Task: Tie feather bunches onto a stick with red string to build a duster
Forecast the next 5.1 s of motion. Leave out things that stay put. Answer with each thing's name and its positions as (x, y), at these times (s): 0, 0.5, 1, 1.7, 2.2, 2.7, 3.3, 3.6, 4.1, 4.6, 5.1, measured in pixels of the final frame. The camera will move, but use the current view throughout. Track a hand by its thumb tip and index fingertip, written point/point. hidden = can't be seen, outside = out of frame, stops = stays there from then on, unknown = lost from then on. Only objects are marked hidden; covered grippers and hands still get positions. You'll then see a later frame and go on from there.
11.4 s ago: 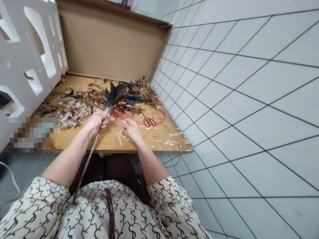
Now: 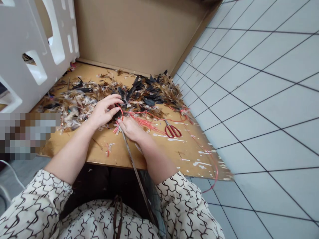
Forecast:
stick with black feather bunch: (120, 127) (123, 127) (122, 127) (125, 127) (122, 127) (122, 125) (123, 125) (122, 124) (125, 125) stops
red string: (121, 111) (121, 110) (120, 114) (125, 109) (122, 113) (122, 117) (122, 113) (122, 111) (123, 108) (123, 105) (123, 105)
left hand: (119, 108)/(122, 106) (122, 117)/(121, 118) (121, 119)/(121, 122) (125, 122)/(122, 126) (120, 120)/(124, 118) (119, 122)/(123, 121) (119, 120)/(119, 121) (116, 119)/(116, 119) (119, 121)/(118, 121) (121, 120)/(119, 122) (118, 121)/(119, 123)
right hand: (117, 119)/(117, 125) (119, 119)/(118, 123) (119, 120)/(120, 126) (124, 123)/(125, 122) (122, 121)/(121, 121) (121, 119)/(122, 120) (122, 120)/(123, 122) (123, 122)/(127, 125) (123, 117)/(128, 121) stops

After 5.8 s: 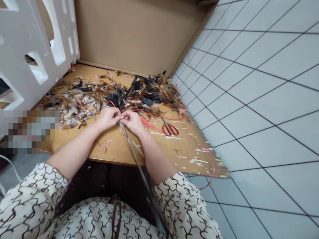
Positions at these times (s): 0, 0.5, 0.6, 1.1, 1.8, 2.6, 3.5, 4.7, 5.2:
red string: (114, 105) (120, 118) (120, 118) (122, 117) (121, 116) (121, 117) (122, 116) (120, 118) (120, 119)

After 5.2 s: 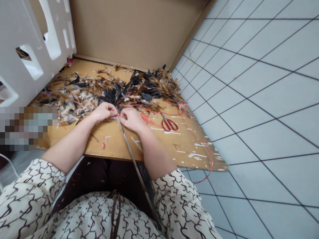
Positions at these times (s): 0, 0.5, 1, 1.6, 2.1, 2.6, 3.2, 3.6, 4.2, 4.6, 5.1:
right hand: (121, 117)/(120, 120) (122, 114)/(119, 117) (121, 117)/(119, 117) (120, 116)/(120, 114) (119, 114)/(120, 114) (121, 112)/(122, 112) (121, 109)/(123, 109) (121, 109)/(122, 109) (118, 114)/(122, 110) (117, 116)/(124, 110) (117, 117)/(121, 112)

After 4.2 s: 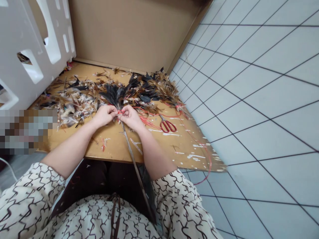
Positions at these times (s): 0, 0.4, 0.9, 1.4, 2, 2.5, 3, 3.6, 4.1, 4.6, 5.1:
red string: (120, 112) (120, 113) (119, 113) (117, 115) (119, 102) (118, 104) (119, 105) (120, 115) (120, 116) stops
left hand: (117, 113)/(115, 117) (117, 115)/(116, 118) (116, 115)/(115, 118) (117, 113)/(115, 115) (113, 118)/(114, 120) (115, 118)/(115, 120) (112, 118)/(115, 120) (119, 114)/(117, 116) (120, 117)/(119, 116) stops
right hand: (117, 116)/(121, 112) (117, 118)/(122, 112) (116, 119)/(120, 114) (117, 115)/(118, 115) (123, 112)/(125, 112) (119, 110)/(122, 110) (123, 113)/(124, 113) (119, 117)/(120, 116) (118, 115)/(121, 116) (119, 119)/(121, 115) (121, 117)/(117, 118)

